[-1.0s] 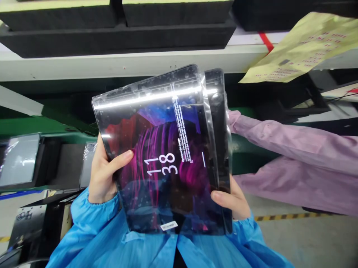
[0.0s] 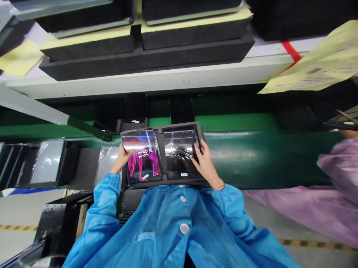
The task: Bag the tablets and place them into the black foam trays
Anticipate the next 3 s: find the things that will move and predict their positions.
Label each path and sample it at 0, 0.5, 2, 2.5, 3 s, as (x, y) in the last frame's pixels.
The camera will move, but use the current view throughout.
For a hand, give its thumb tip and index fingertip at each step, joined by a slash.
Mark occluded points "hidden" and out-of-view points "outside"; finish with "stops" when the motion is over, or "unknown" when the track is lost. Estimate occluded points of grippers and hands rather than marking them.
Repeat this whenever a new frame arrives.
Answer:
tablet with purple lock screen in clear bag: (142, 156) (144, 154) (248, 146) stops
dark tablet in clear bag: (182, 154) (182, 153) (281, 161) stops
black foam tray: (163, 154) (163, 154) (264, 159) stops
gray tablet in clear bag: (182, 110) (182, 110) (199, 117) (205, 120) (192, 146)
left hand: (136, 148)/(128, 140) (127, 159)/(122, 158) (191, 141)/(192, 137) (192, 134)/(184, 124) (204, 154)/(196, 138)
right hand: (191, 155)/(194, 143) (199, 153)/(202, 147) (203, 114)/(206, 114) (206, 117)/(208, 114) (194, 165)/(198, 149)

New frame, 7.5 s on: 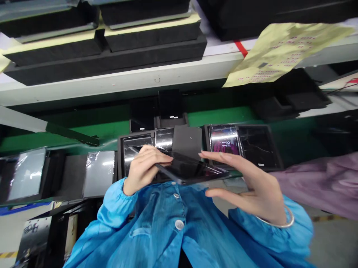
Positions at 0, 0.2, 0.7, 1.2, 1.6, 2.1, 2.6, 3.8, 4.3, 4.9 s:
gray tablet in clear bag: (182, 168) (183, 169) (180, 171) (180, 171) (169, 158) (168, 150) (170, 150) (171, 149) (170, 149) (179, 151)
left hand: (164, 164)/(174, 162) (151, 162)/(156, 159) (152, 164)/(152, 162) (153, 165)/(153, 162) (156, 150)/(152, 147) (151, 144)/(146, 141) (156, 144)/(150, 142) (157, 145)/(152, 145) (158, 146)/(151, 146) (165, 146)/(162, 147)
right hand: (210, 196)/(228, 157) (213, 187)/(232, 158) (215, 187)/(235, 172) (217, 186)/(221, 184) (293, 72)/(285, 63) (290, 58)/(283, 60) (291, 55)/(279, 60) (284, 60)/(276, 64) (285, 59)/(279, 65) (230, 122)/(233, 127)

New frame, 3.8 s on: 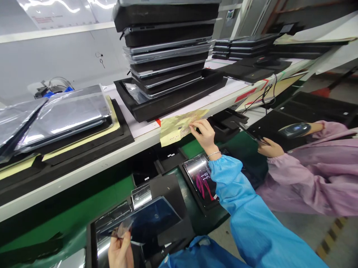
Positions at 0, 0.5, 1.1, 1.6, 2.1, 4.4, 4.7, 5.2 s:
gray tablet in clear bag: (145, 223) (145, 224) (146, 232) (133, 250) outside outside (153, 227) (170, 213)
left hand: (127, 229)/(123, 227) (128, 230)/(123, 229) (129, 234)/(127, 235) (115, 261)/(117, 254) outside/(111, 263) outside (135, 240)/(131, 235) (156, 198)/(152, 201)
right hand: (191, 126)/(189, 127) (191, 126)/(190, 128) (163, 198)/(167, 201) (159, 224)/(166, 226) (161, 241)/(166, 244) (164, 247)/(179, 252) (183, 202)/(182, 194) (179, 202)/(182, 194)

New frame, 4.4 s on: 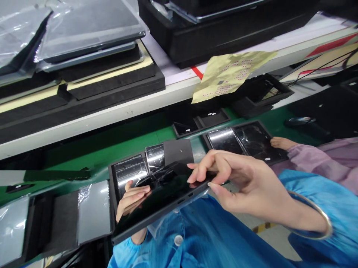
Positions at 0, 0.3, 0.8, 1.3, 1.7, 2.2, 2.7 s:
gray tablet in clear bag: (162, 197) (176, 173) (182, 168) (186, 182) (189, 188) (189, 189) (185, 175)
left hand: (141, 201)/(139, 195) (156, 180)/(152, 176) (171, 155)/(166, 157) unknown
right hand: (205, 187)/(227, 192) (216, 156)/(211, 150) (193, 161)/(195, 156) (204, 178)/(208, 178) (205, 179)/(214, 183) (206, 183)/(214, 181) (203, 175)/(206, 168)

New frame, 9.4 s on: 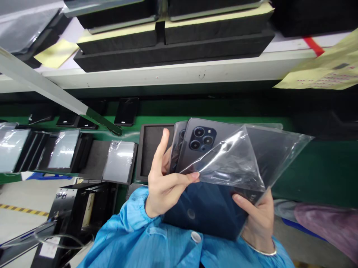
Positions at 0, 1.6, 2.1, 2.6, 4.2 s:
gray tablet in clear bag: (178, 149) (209, 188) (205, 189) (209, 185) (220, 193)
gray tablet in clear bag: (215, 179) (212, 208) (207, 208) (211, 203) (222, 212)
left hand: (193, 175)/(197, 182) (180, 183)/(188, 175) unknown
right hand: (229, 191)/(244, 179) (216, 183)/(214, 178) (216, 184)/(213, 178) (218, 183)/(219, 180) (256, 236)/(301, 187)

